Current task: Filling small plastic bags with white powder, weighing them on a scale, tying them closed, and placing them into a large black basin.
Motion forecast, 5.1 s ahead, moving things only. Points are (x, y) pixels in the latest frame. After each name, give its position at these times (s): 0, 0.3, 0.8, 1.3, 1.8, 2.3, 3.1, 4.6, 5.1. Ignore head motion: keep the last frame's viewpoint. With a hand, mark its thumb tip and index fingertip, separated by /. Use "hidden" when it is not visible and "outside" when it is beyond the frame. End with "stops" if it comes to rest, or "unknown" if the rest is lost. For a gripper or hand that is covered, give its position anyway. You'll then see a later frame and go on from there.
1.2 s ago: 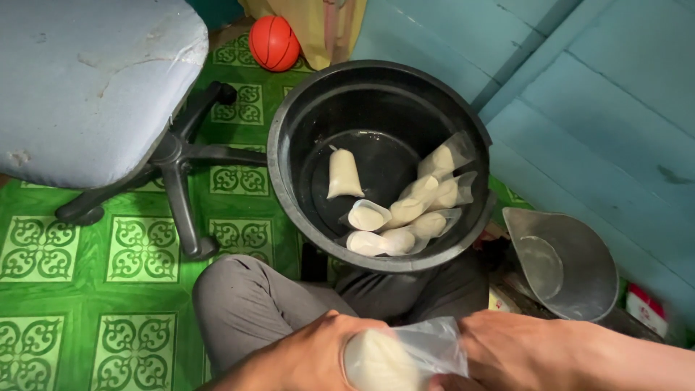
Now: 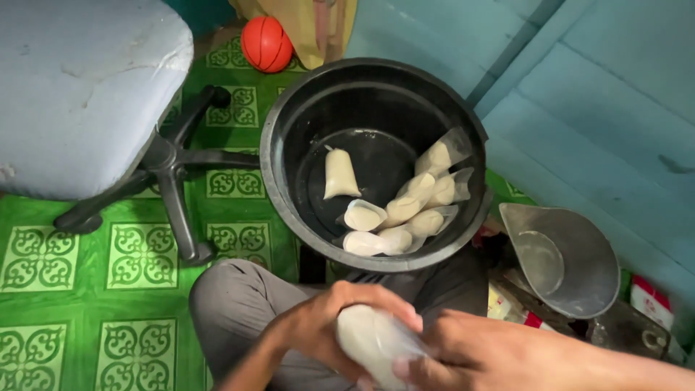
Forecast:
clear plastic bag of white powder: (380, 344) (392, 289) (378, 279) (387, 286) (388, 306) (394, 329) (387, 348) (388, 353) (397, 286)
left hand: (365, 384)/(406, 317) (399, 345)/(379, 256) (401, 312)/(379, 267) (409, 326)/(384, 283) (399, 345)/(382, 285) (403, 358)/(387, 297) (385, 365)/(405, 326) (363, 375)/(382, 366) (394, 282)/(396, 277)
right hand: (423, 384)/(436, 366) (402, 291)/(415, 353) (433, 260)/(366, 309) (440, 264)/(436, 260) (454, 334)/(448, 247) (459, 359)/(442, 309) (454, 347)/(454, 345) (467, 370)/(493, 367) (430, 294)/(420, 223)

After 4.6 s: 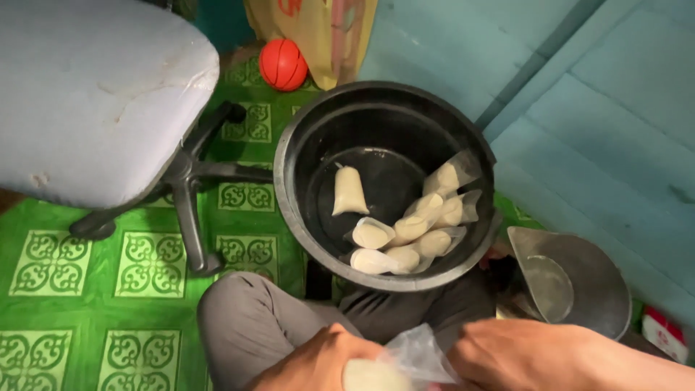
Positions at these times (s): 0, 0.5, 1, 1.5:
clear plastic bag of white powder: (391, 367) (404, 300) (391, 270) (384, 270)
left hand: (365, 388)/(384, 380) (401, 295)/(402, 291) (385, 264)/(387, 251) (371, 264)/(371, 255)
right hand: (469, 386)/(495, 384) (436, 308)/(427, 239) (410, 276)/(406, 268) (406, 258)/(405, 248)

